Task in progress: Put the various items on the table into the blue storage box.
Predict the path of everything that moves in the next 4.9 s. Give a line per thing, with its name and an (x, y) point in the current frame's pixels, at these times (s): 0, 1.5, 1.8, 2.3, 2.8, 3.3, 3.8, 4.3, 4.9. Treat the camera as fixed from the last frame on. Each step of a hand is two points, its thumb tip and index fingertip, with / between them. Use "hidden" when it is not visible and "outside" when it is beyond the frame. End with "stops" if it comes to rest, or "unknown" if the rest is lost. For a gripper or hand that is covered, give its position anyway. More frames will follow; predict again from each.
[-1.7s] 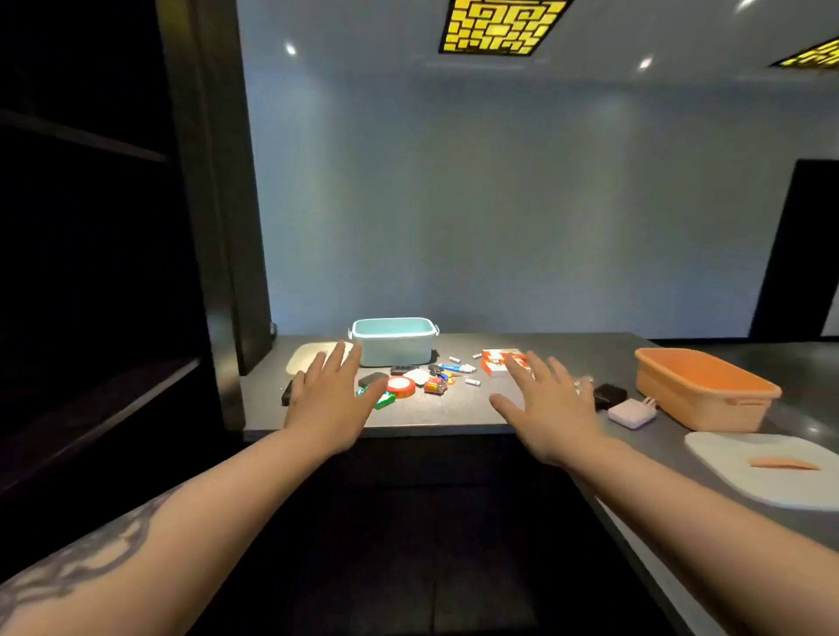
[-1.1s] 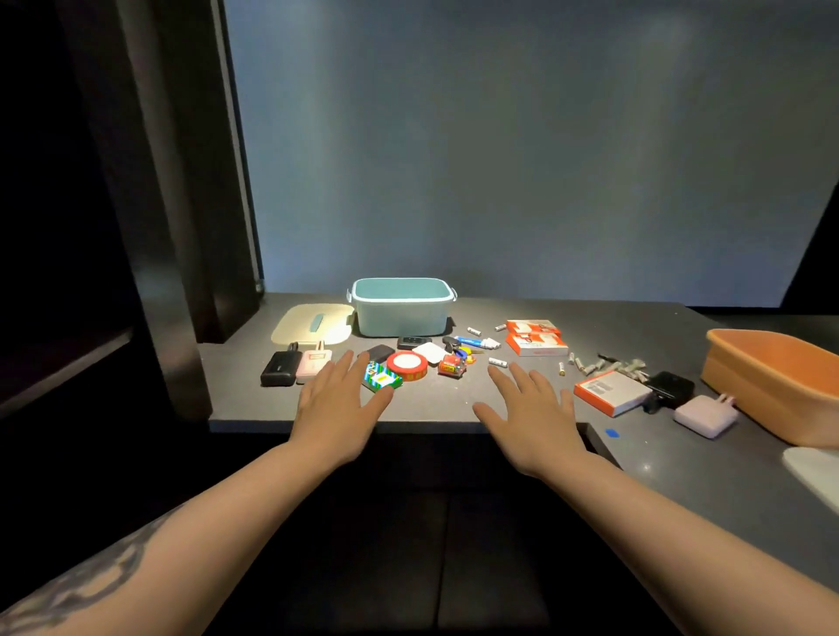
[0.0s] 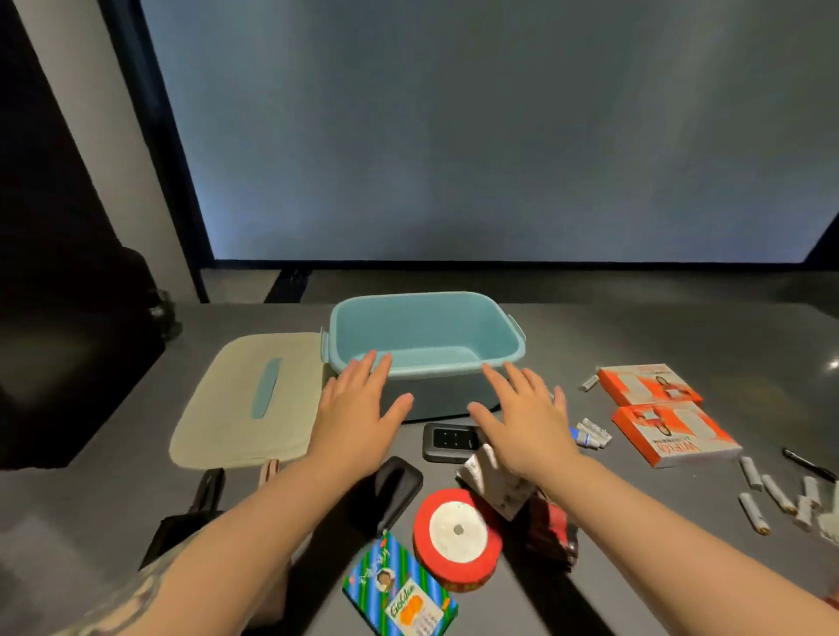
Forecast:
blue storage box: (422, 348) (434, 392) stops
red ribbon roll: (458, 535) (458, 535) (458, 535) (465, 562) (466, 558) (430, 378) (402, 388) (390, 396) (387, 403)
red battery pack: (553, 531) (553, 531) (553, 531) (578, 557) (580, 551) (540, 385) (449, 376) (422, 395) (430, 399)
grey pocket WiFi device: (454, 442) (454, 442) (454, 442) (454, 442) (454, 442) (454, 442) (454, 442) (454, 442) (448, 494)
left hand: (407, 390)/(387, 346) (400, 429)/(399, 426) (467, 512)/(461, 478) (509, 624)/(469, 516) (506, 613)/(474, 517) (467, 419)/(422, 340) (411, 410)/(404, 364) (396, 409)/(401, 370) (393, 516)/(393, 490)
right hand: (473, 398)/(484, 358) (486, 423)/(486, 420) (539, 480)/(534, 447) (558, 591)/(570, 517) (559, 586)/(567, 525) (519, 411)/(534, 364) (445, 392)/(454, 367) (419, 410)/(428, 387) (458, 523)/(448, 488)

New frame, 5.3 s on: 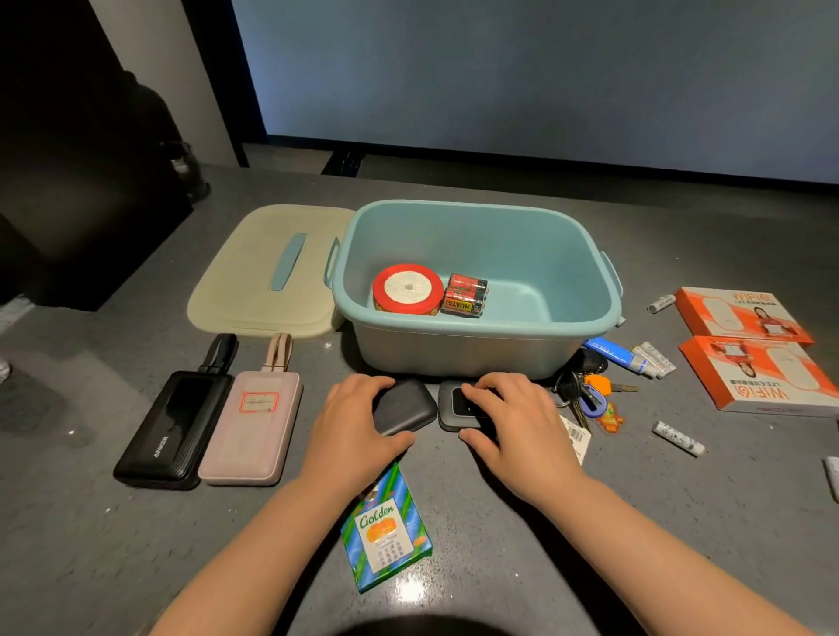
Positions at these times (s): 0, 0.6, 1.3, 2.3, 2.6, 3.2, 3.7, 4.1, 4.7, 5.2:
small black rounded case: (402, 407) (380, 372) (435, 245) (419, 270) (415, 277) stops
grey pocket WiFi device: (465, 405) (482, 399) (501, 242) (524, 312) stops
white printed blister pack: (574, 439) (574, 439) (574, 439) (574, 439) (574, 439) (581, 472) (577, 369) (526, 262) (525, 285) (518, 293)
white AA battery: (678, 438) (678, 438) (678, 438) (678, 438) (676, 437) (673, 436) (678, 363) (594, 227) (546, 251) (532, 272)
left hand: (415, 433)/(396, 377) (403, 413)/(376, 339) (446, 257)/(423, 241) (461, 238)/(454, 217) (536, 332)/(545, 303) (586, 510)/(588, 429) (590, 423)/(578, 335) (531, 284)/(508, 259) (521, 277)/(518, 246) (318, 351)/(321, 323)
right hand: (463, 433)/(466, 390) (460, 436)/(475, 369) (486, 269)/(507, 238) (493, 270)/(530, 268) (610, 340)/(620, 304) (676, 441)/(675, 412) (675, 368)/(677, 361) (587, 225)/(590, 220) (543, 247)/(545, 247) (474, 269)/(473, 240)

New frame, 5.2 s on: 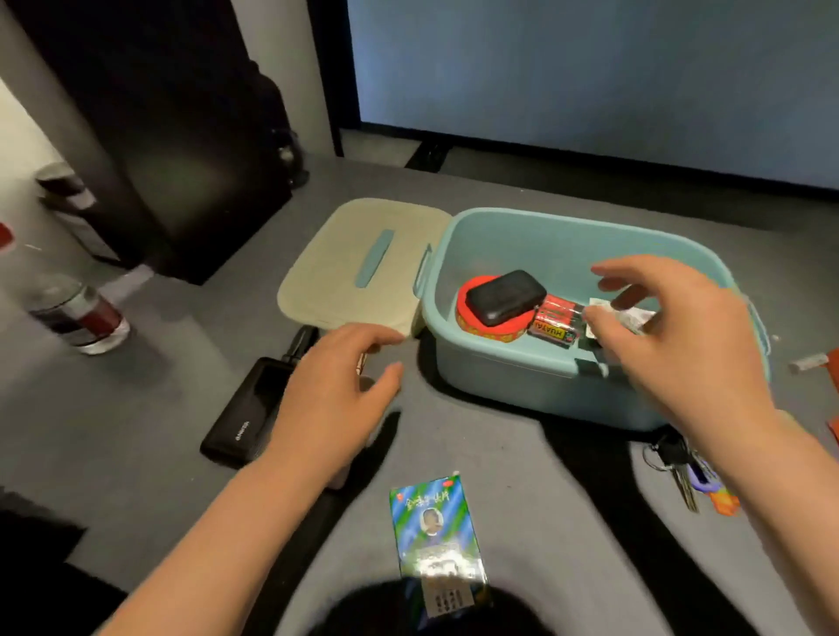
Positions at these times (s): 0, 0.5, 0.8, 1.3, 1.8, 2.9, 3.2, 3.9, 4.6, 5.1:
white AA battery: (647, 306) (625, 329) (625, 329) (625, 329) hidden hidden hidden hidden hidden hidden
pink power bank: hidden (329, 422) (350, 445) (385, 456) (444, 322) (514, 317) (509, 331) (521, 380) stops
green and blue striped box: (438, 544) (427, 537) (481, 517) (583, 486) (666, 306) (591, 265) (553, 286) (570, 307) (582, 312) (582, 312)
black power bank: (249, 412) (249, 412) (249, 412) (249, 412) (249, 412) (249, 412) (249, 412) (249, 412) (293, 376) (281, 396)
left hand: (398, 367)/(405, 339) (351, 457)/(323, 404) (357, 491)/(344, 421) (411, 500)/(382, 417) (461, 403)/(456, 279) (487, 335)/(535, 297) (508, 345)/(531, 321) (533, 347)/(549, 329) (291, 368)/(291, 334) (292, 430)/(242, 378)
right hand: (588, 304)/(590, 270) (392, 604)/(442, 482) (472, 576)/(497, 473) (573, 556)/(593, 436) (644, 356)/(684, 252) (593, 299)/(601, 231) (560, 312)/(558, 261) (578, 341)/(565, 286) (380, 366)/(362, 311) (328, 419)/(307, 368)

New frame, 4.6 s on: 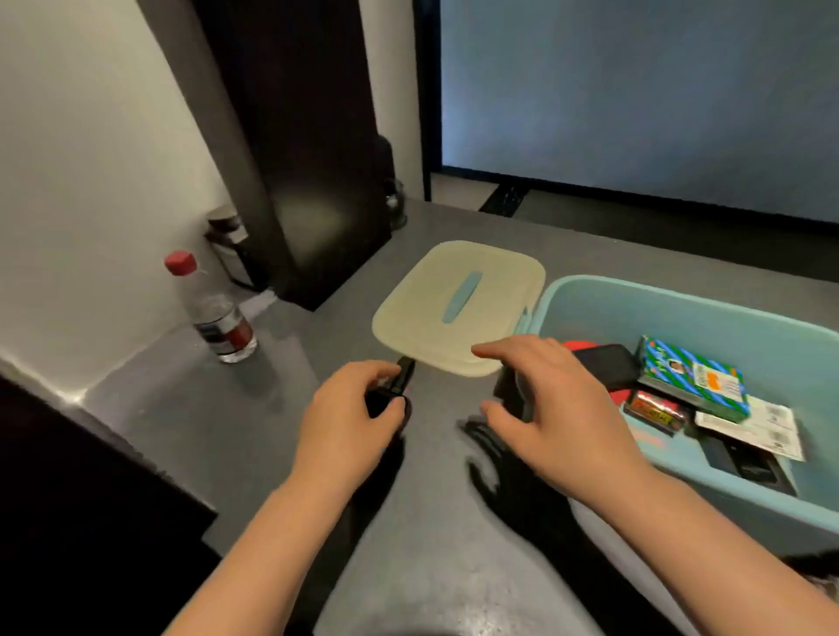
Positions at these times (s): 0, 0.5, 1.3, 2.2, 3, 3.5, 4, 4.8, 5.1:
black power bank: (384, 404) (368, 421) (642, 397) (666, 436) stops
left hand: (400, 398)/(402, 367) (387, 455)/(346, 400) (637, 432)/(679, 369) outside outside outside outside outside outside
right hand: (488, 407)/(474, 355) (432, 450)/(417, 401) outside outside outside outside outside outside outside

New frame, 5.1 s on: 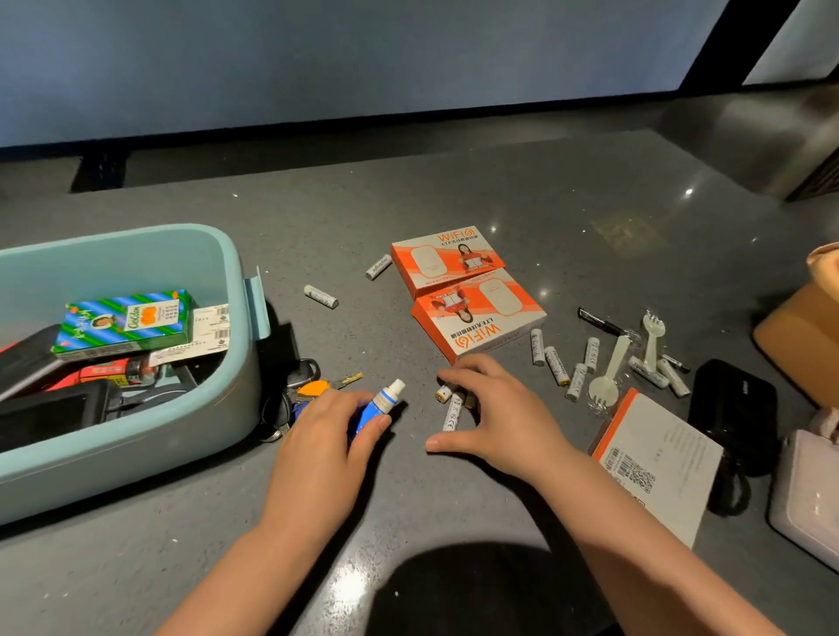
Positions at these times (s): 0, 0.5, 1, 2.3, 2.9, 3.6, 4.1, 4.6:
blue tube with white cap: (378, 407) (374, 396) (383, 398) outside (152, 361) (145, 390) stops
pair of white AA batteries: (451, 401) (447, 407) (446, 405) (90, 318) (172, 386) hidden hidden hidden
bunch of keys with colored fobs: (302, 393) (302, 393) (302, 393) hidden hidden (307, 403) (322, 421) (322, 425)
left hand: (385, 414)/(383, 401) (382, 403)/(380, 389) (388, 406)/(386, 393) outside (131, 362)/(132, 338) (317, 429)/(297, 373) (287, 445)/(301, 397) (291, 434)/(298, 405)
right hand: (425, 448)/(435, 373) (426, 440)/(428, 394) (427, 443)/(438, 364) (94, 372)/(100, 299) (143, 355)/(138, 306) (342, 376)/(330, 347) (347, 311)/(317, 280) (329, 320)/(309, 288)

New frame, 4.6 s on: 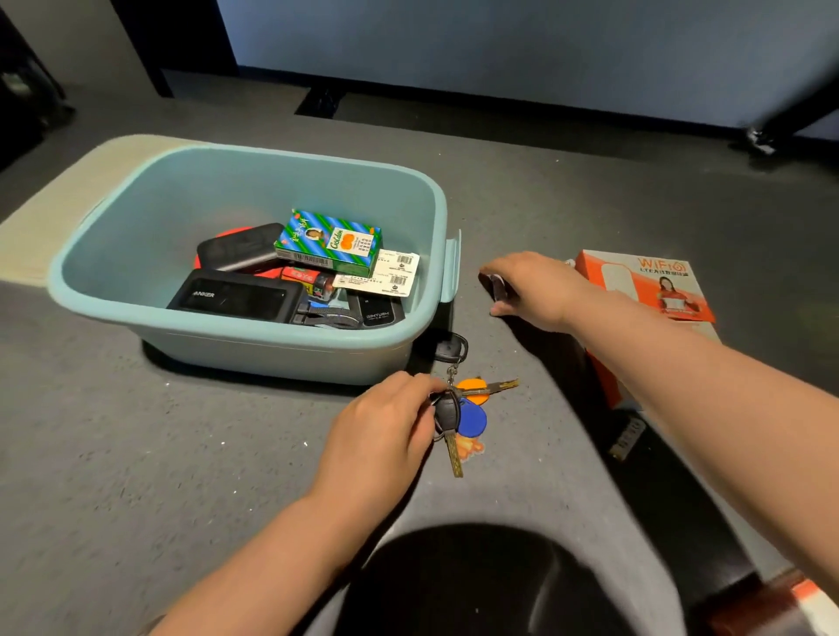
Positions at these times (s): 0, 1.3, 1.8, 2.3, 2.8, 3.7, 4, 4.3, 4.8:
bunch of keys with colored fobs: (458, 407) (294, 241) (297, 268) (311, 283) stops
white AA battery: (498, 287) (354, 283) (352, 288) (352, 302) (352, 302) (352, 302) (352, 302) (352, 302) hidden
orange and white WiFi box: (616, 374) (616, 374) (616, 374) (616, 374) (666, 354) (566, 336) (561, 353) (554, 347) (493, 233)
orange and white WiFi box: (645, 286) (645, 286) (645, 286) (645, 286) (645, 286) (657, 286) (651, 338) (679, 349) (692, 291)
left hand: (436, 405)/(451, 381) (260, 177)/(269, 167) (261, 228)/(274, 216) (555, 273)/(587, 260) (674, 397)/(647, 325) (597, 403)/(575, 266) (612, 405)/(587, 282) (596, 389)/(579, 298) (551, 281)/(550, 170)
right hand: (491, 306)/(483, 266) (323, 294)/(336, 255) (311, 296)/(334, 251) (608, 336)/(625, 293) (675, 378)/(718, 347) (636, 311)/(669, 236) (609, 338)/(703, 289) (641, 347)/(733, 306) (644, 316)/(741, 232)

